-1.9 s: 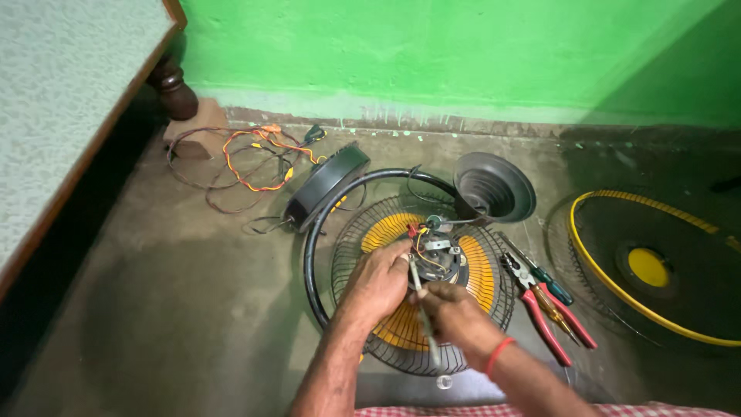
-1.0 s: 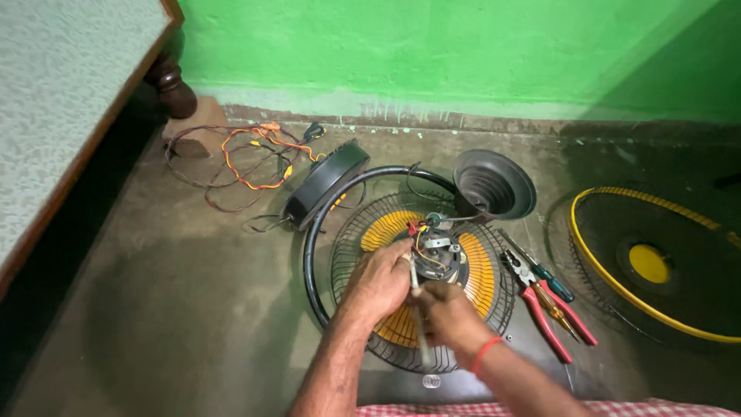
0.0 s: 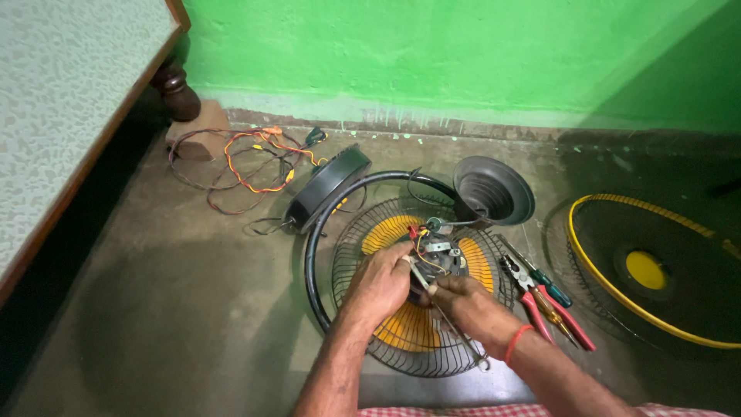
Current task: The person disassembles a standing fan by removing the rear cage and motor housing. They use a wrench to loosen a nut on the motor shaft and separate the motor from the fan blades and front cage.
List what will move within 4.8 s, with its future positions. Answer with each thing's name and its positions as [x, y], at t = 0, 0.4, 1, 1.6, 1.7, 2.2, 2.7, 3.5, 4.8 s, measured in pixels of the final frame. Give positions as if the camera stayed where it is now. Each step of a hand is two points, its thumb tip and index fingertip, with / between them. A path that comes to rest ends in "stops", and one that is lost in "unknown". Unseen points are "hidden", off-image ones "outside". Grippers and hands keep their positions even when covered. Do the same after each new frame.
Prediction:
silver ring wrench: [445, 310] [448, 311] [437, 313] [396, 319] [389, 317] [385, 317] [381, 317] [452, 305] [398, 318]
right hand: [430, 291]/[422, 305] [437, 292]/[431, 306] [426, 292]/[420, 303] [405, 293]/[389, 300] [398, 295]/[381, 294] [392, 291]/[379, 291] [393, 291]/[378, 293] [438, 287]/[435, 303] [402, 293]/[391, 305]

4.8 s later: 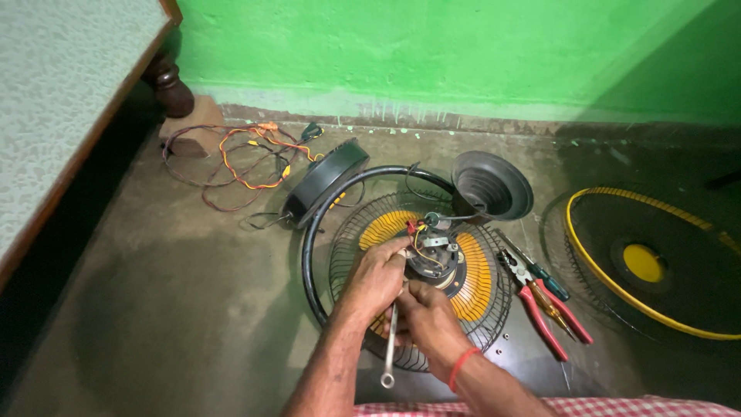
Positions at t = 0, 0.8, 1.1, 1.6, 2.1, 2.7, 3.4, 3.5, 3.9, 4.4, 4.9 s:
silver ring wrench: [395, 314] [445, 302] [425, 310] [393, 310] [392, 312] [435, 305] [402, 310] [395, 309] [390, 305] [423, 308] [448, 295]
right hand: [398, 289]/[388, 301] [431, 282]/[429, 296] [418, 286]/[413, 300] [401, 285]/[387, 292] [397, 287]/[385, 298] [425, 285]/[424, 301] [404, 285]/[395, 295] [401, 285]/[388, 290] [396, 283]/[383, 290] [420, 284]/[413, 298] [437, 277]/[434, 295]

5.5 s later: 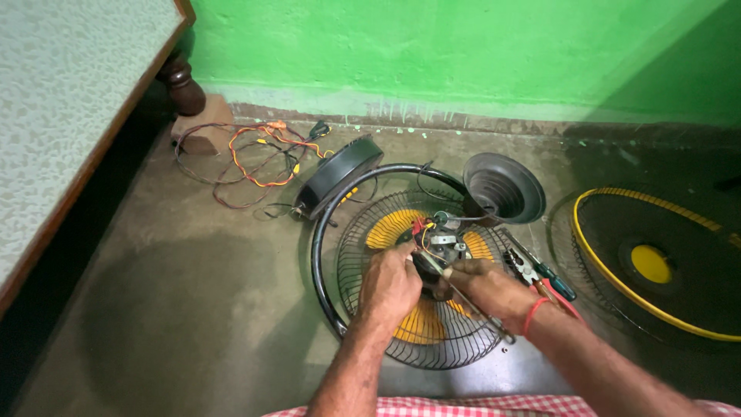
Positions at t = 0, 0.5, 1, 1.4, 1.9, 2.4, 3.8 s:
silver ring wrench: [461, 292] [461, 282] [455, 293] [456, 297] [430, 310] [421, 311] [448, 300]
left hand: [406, 259]/[413, 243] [408, 260]/[415, 247] [419, 270]/[416, 245] [432, 283]/[415, 246] [423, 281]/[411, 262] [416, 278]/[409, 258] [416, 299]/[393, 249]
right hand: [445, 275]/[441, 294] [451, 269]/[446, 277] [461, 296]/[450, 302] [458, 301]/[451, 307] [429, 310]/[433, 325] [420, 309]/[418, 322] [448, 301]/[442, 311]

